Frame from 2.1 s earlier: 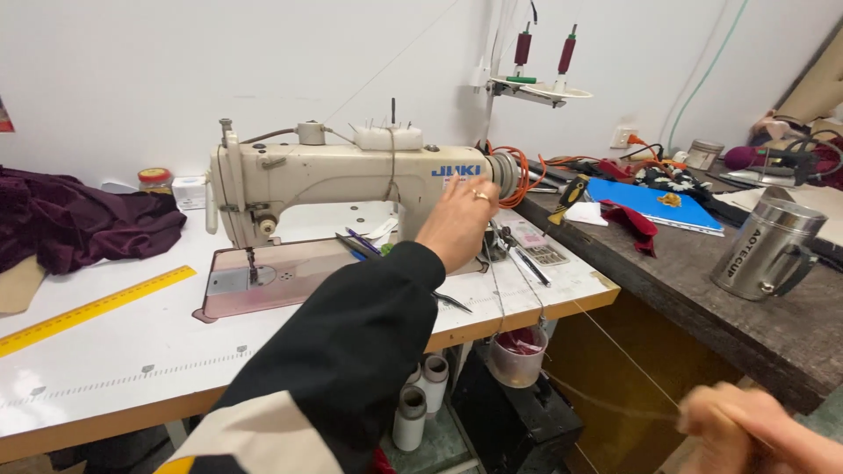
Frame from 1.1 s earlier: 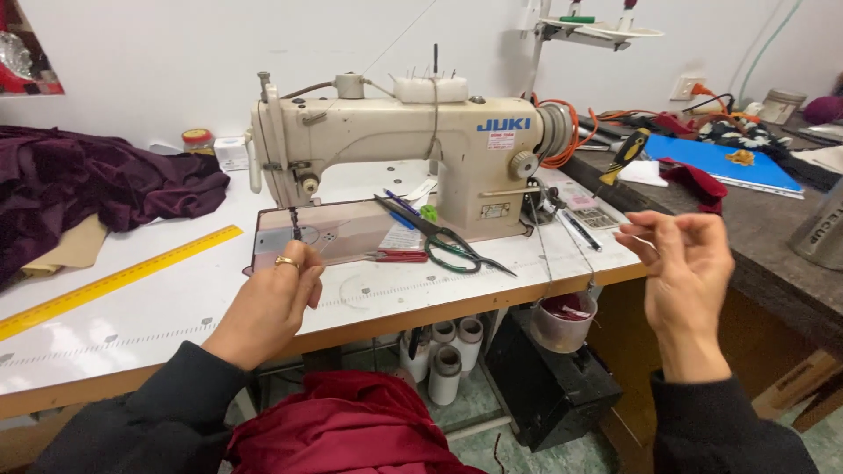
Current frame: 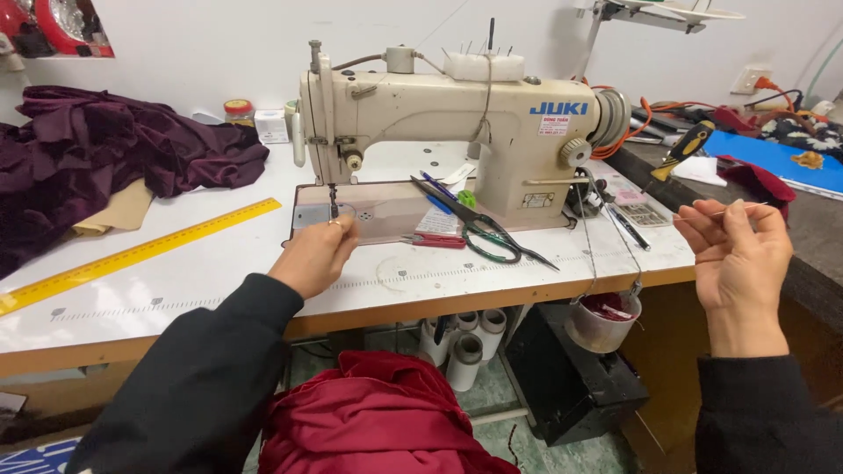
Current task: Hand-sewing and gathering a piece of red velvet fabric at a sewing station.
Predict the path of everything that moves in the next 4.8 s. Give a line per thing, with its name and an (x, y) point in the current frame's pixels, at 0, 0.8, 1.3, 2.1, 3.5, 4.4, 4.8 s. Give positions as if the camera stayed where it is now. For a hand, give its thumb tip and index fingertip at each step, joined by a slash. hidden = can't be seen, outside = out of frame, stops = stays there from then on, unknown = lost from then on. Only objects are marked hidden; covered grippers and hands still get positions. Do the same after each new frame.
red thread snips: (435, 241) (460, 186) (476, 151) (416, 243) (416, 271) stops
sewing needle with white thread: (659, 217) hidden hidden hidden (446, 301) (455, 305) (510, 343)
left hand: (354, 238)/(345, 246) (334, 272)/(333, 274) (333, 270)/(333, 272) (331, 260)/(327, 263) (216, 336)/(211, 347) (98, 354)/(98, 358) (250, 334)/(246, 348)
right hand: (732, 201)/(735, 211) (440, 243)/(425, 235) (485, 133)/(461, 154) (421, 242)/(434, 237) (639, 254)/(646, 262) unknown

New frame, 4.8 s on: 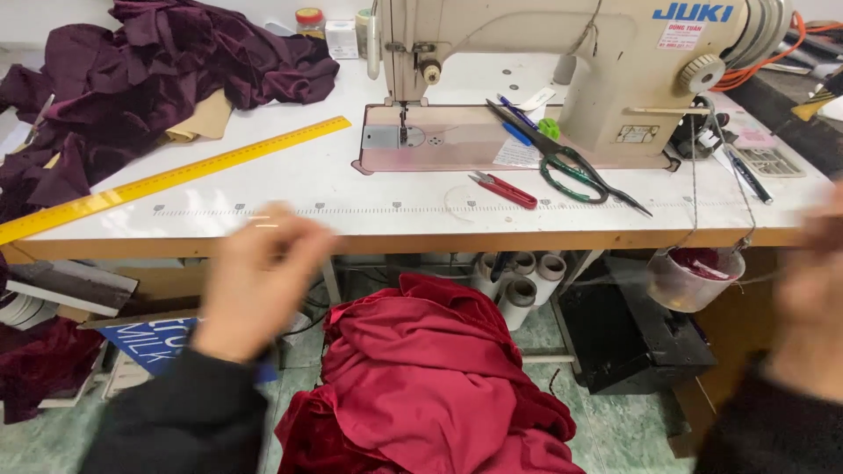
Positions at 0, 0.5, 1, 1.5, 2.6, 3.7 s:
sewing needle with white thread: (606, 279) (504, 263) (633, 243) (596, 283) (545, 290) (556, 292)
left hand: (330, 239)/(326, 253) (488, 282)/(492, 292) (513, 351)/(509, 345) (573, 365)/(566, 298) (526, 310)/(523, 305) (515, 308)/(487, 326)
right hand: (774, 206)/(783, 173) (495, 298)/(490, 283) (618, 249)/(622, 256) (583, 303)/(590, 306) (543, 293)/(556, 316) (569, 283)/(582, 311)

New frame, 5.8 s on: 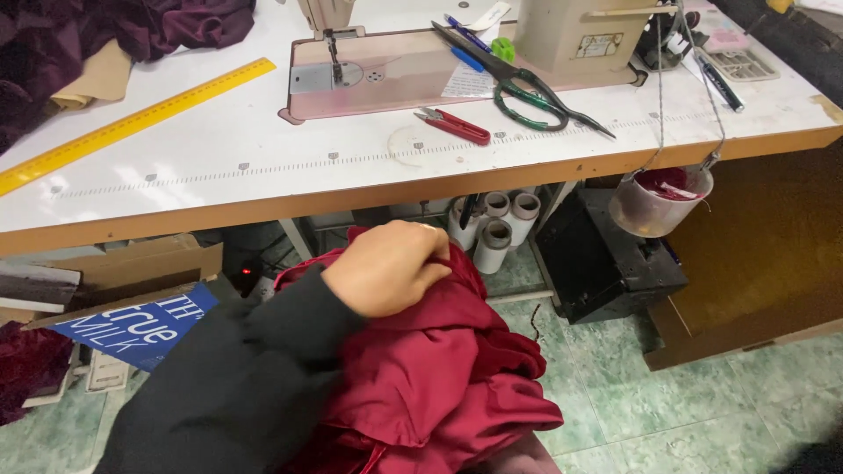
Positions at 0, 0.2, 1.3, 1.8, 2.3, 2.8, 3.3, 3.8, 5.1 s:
red velvet fabric: (428, 362) (423, 364) (347, 379) (375, 373) (377, 368) (390, 369) stops
sewing needle with white thread: hidden hidden hidden (422, 293) (437, 292) (440, 287) (445, 285) (431, 290) (431, 295)
left hand: (445, 272)/(436, 269) (420, 261)/(414, 267) (279, 331)/(282, 309) (329, 315)/(334, 305) (337, 329)/(353, 325) (357, 317)/(369, 299) (360, 314)/(373, 311) (405, 321)/(409, 304) (379, 310)/(384, 307)
right hand: (802, 251)/(775, 224) (573, 278)/(558, 239) (379, 322)/(358, 289) (415, 310)/(399, 301) (435, 318)/(433, 315) (440, 316)/(439, 317) (443, 310)/(446, 316) (431, 313)/(433, 320) (443, 299)/(444, 305)

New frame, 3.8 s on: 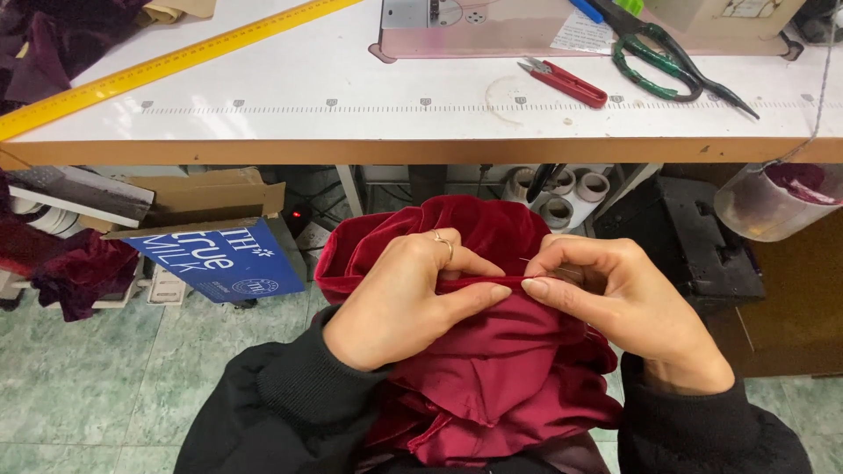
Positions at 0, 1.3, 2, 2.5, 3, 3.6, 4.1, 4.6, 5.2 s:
sewing needle with white thread: (529, 262) (532, 267) (516, 280) (518, 285) (540, 279) (536, 282) (532, 284) (524, 280) (534, 287)
left hand: (506, 291)/(507, 273) (478, 274)/(479, 272) (482, 273)/(480, 271) (500, 293)/(505, 288) (502, 278)/(512, 282) (523, 290)/(526, 292) (499, 286)/(509, 282) (502, 286)/(491, 288) (497, 286)/(502, 289)
right hand: (527, 286)/(526, 294) (547, 273)/(544, 280) (529, 283)/(540, 296) (522, 291)/(531, 300) (560, 278)/(555, 291) (546, 283)/(555, 291) (564, 278)/(577, 285) (550, 285)/(572, 294) (556, 280)/(574, 290)

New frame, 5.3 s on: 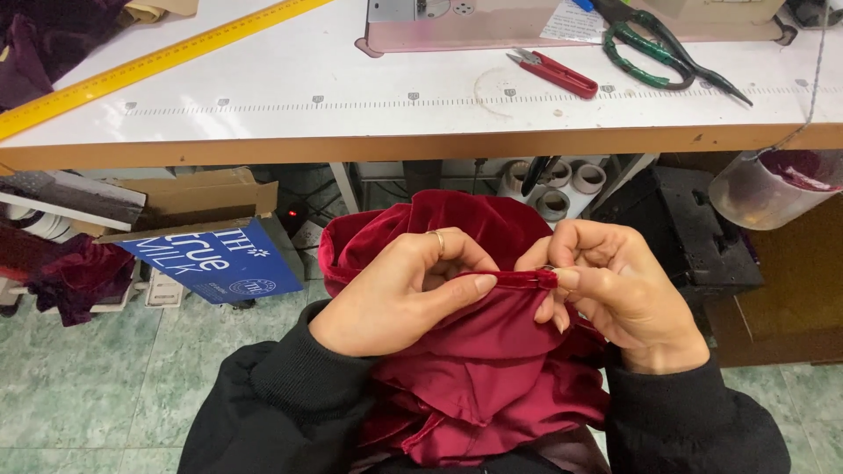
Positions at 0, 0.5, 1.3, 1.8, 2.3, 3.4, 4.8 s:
sewing needle with white thread: (529, 279) (542, 283) (541, 266) (544, 275) (541, 288) (543, 290) (553, 283)
left hand: (493, 280)/(498, 282) (505, 290)/(508, 293) (470, 272)/(470, 253) (463, 269)/(473, 258) (471, 284)/(473, 284) (502, 286)/(505, 283) (507, 287)/(515, 290)
right hand: (551, 276)/(569, 281) (560, 298)/(555, 299) (574, 268)/(583, 272) (579, 274)/(589, 276) (582, 286)/(598, 291) (578, 289)/(596, 297) (568, 286)/(583, 290)

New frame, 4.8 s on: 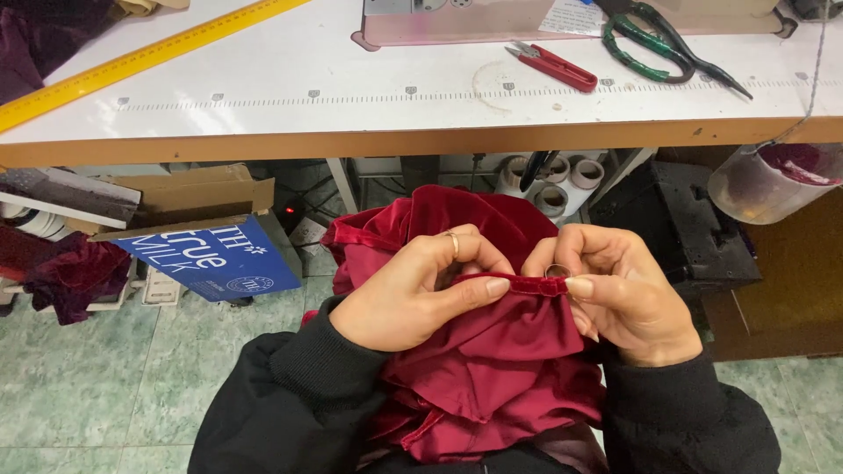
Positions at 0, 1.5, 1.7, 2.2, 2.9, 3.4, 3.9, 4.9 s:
red velvet fabric: (474, 336) (473, 325) (471, 333) (476, 328) (446, 336) (455, 335) (462, 328) (459, 330)
sewing needle with white thread: (551, 279) hidden (478, 263) (554, 269) (472, 259) (482, 280) (608, 259) (630, 259)
left hand: (505, 284)/(513, 286) (470, 265)/(466, 273) (476, 272)/(473, 275) (455, 286)/(459, 287) (441, 289)/(445, 288) (452, 310)/(446, 294) (423, 304)/(424, 292) (409, 323)/(412, 317)
right hand: (566, 282)/(581, 286) (554, 242)/(553, 248) (486, 266)/(486, 263) (736, 185)/(719, 184) (464, 299)/(452, 278) (506, 279)/(513, 289) (741, 241)/(737, 242) outside

